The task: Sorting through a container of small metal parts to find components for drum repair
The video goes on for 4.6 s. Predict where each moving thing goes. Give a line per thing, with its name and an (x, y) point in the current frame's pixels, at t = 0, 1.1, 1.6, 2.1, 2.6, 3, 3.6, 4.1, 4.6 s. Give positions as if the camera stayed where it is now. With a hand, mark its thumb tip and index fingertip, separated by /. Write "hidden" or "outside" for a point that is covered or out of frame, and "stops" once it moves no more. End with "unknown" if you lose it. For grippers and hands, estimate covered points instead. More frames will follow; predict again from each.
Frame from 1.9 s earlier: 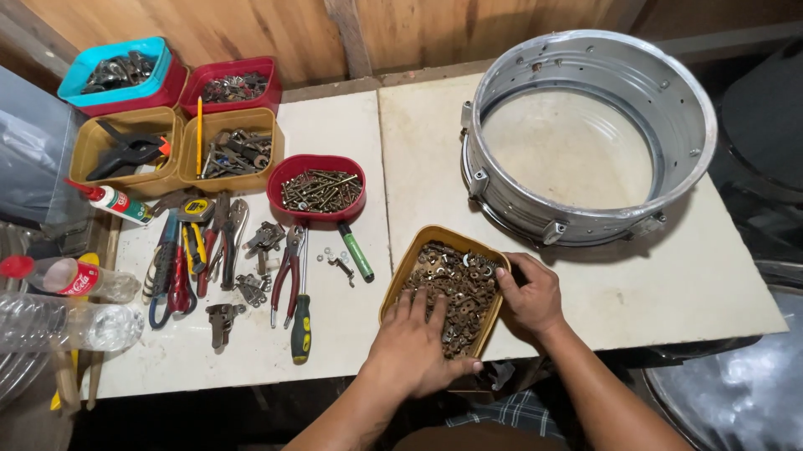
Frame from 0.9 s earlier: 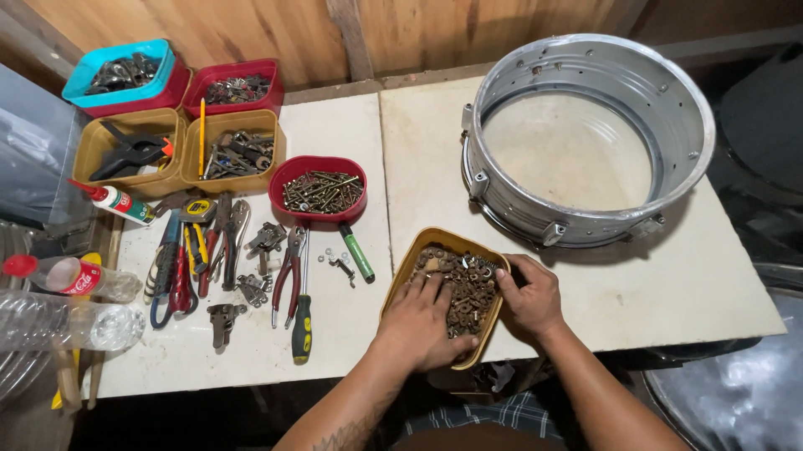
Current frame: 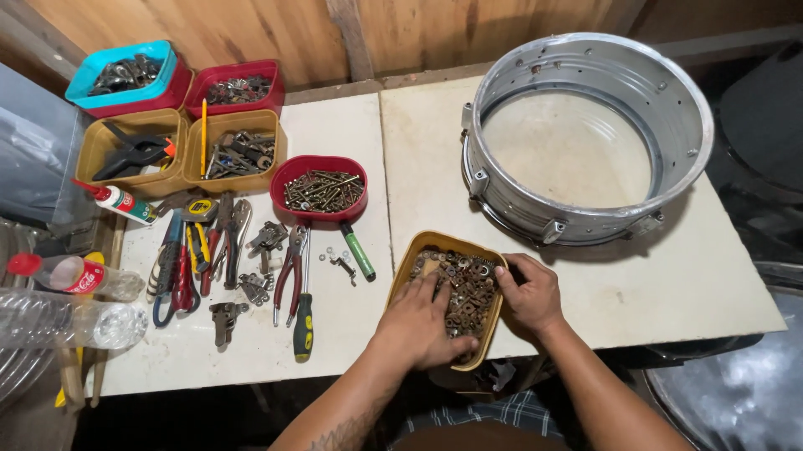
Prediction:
left hand: (480, 340)/(447, 289) (502, 337)/(458, 297) (506, 357)/(449, 299) (479, 327)/(448, 287) (471, 342)/(449, 326) (475, 328)/(455, 300) (508, 307)/(483, 263) (500, 350)/(466, 298) (507, 330)/(464, 278)

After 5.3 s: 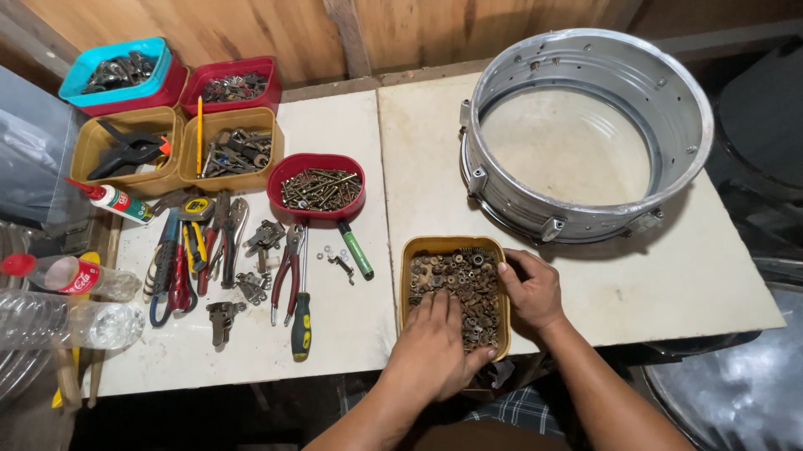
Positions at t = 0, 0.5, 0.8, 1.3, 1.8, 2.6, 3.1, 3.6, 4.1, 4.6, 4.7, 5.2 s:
left hand: (495, 347)/(456, 297) (501, 361)/(454, 299) (513, 335)/(463, 276) (490, 374)/(459, 296) (480, 372)/(457, 305) (518, 363)/(471, 278) (501, 377)/(459, 291) (498, 386)/(458, 299) (502, 374)/(463, 289) (501, 386)/(448, 300) (503, 379)/(459, 284) (506, 372)/(456, 289)

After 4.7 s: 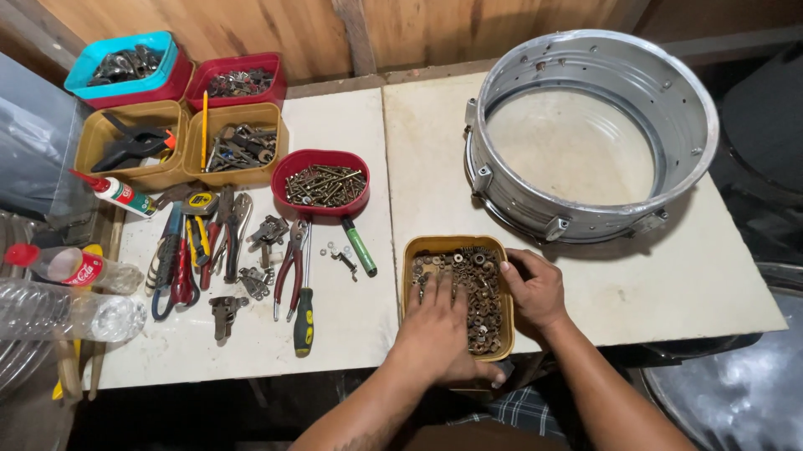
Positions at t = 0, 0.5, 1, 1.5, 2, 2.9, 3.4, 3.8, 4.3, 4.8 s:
small metal nut: hidden hidden hidden hidden hidden hidden (468, 291) (469, 307) (465, 317) hidden
left hand: (507, 376)/(463, 282) (510, 370)/(460, 286) (495, 374)/(455, 300) (489, 390)/(458, 303) (496, 380)/(466, 283) (453, 287)/(448, 289) (470, 296)/(471, 280) (466, 309)/(478, 306) (465, 321)/(462, 317) (463, 316)/(455, 315)

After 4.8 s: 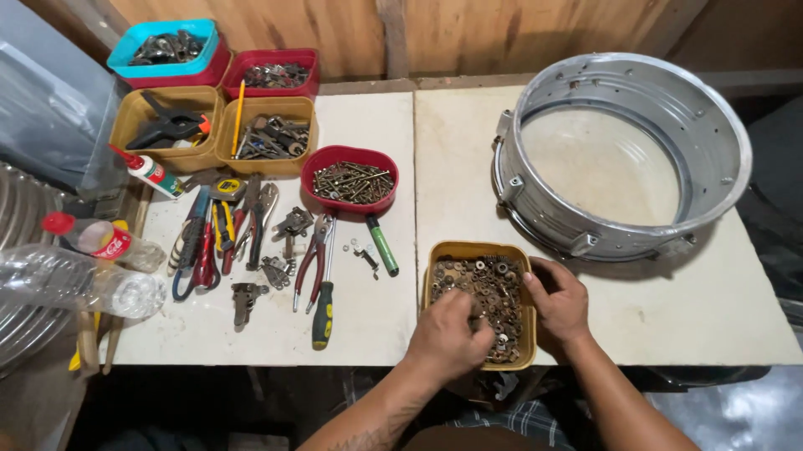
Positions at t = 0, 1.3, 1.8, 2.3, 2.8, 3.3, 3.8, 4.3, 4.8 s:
short brass-colored bolt: hidden hidden hidden hidden hidden hidden hidden (434, 218) (527, 333)
right hand: (527, 276)/(532, 260) (351, 178)/(353, 177) (357, 179)/(354, 179) (358, 179)/(356, 173) (363, 175)/(362, 171) (367, 187)/(365, 189) (358, 192)/(365, 185) (441, 222)/(443, 208) (537, 343)/(540, 332)

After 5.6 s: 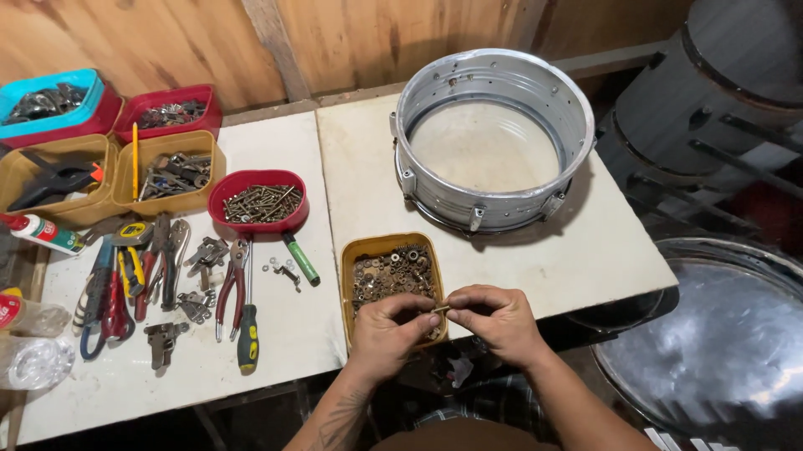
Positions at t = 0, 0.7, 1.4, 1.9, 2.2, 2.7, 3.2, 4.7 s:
small metal nut: (434, 311) (436, 329) (430, 335) (388, 303) hidden hidden hidden hidden
short brass-colored bolt: (442, 309) (440, 328) (438, 332) (491, 258) (488, 263) (492, 268) (491, 266) hidden
left hand: (438, 319)/(435, 304) (437, 333)/(438, 322) (424, 338)/(427, 340) (385, 312)/(385, 291) (393, 311)/(395, 298) (396, 313)/(398, 311) (374, 303)/(380, 297) (411, 322)/(394, 296)
right hand: (447, 316)/(448, 305) (442, 328)/(438, 325) (448, 337)/(444, 330) (494, 264)/(494, 256) (495, 265)/(491, 262) (500, 260)/(496, 266) stops

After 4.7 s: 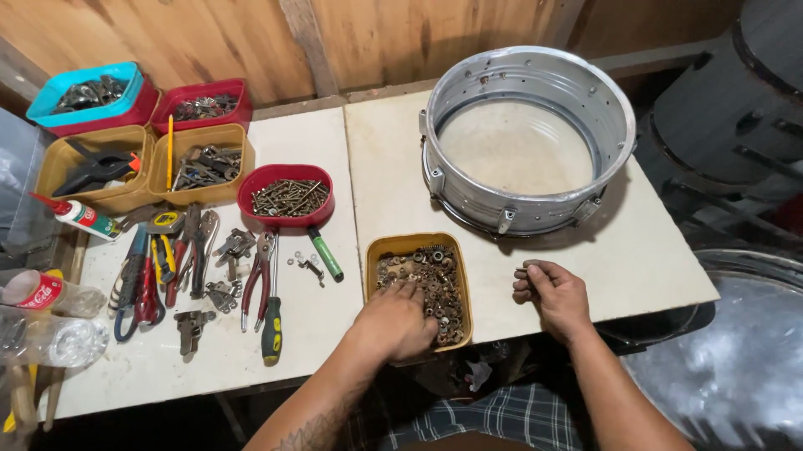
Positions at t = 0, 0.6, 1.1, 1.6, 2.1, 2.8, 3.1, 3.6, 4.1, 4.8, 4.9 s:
left hand: (439, 324)/(421, 297) (451, 325)/(426, 290) (448, 326)/(420, 306) (459, 333)/(426, 285) (456, 352)/(420, 299) (483, 343)/(434, 286) (461, 372)/(420, 295) (441, 376)/(417, 306) (414, 290)/(411, 290) stops

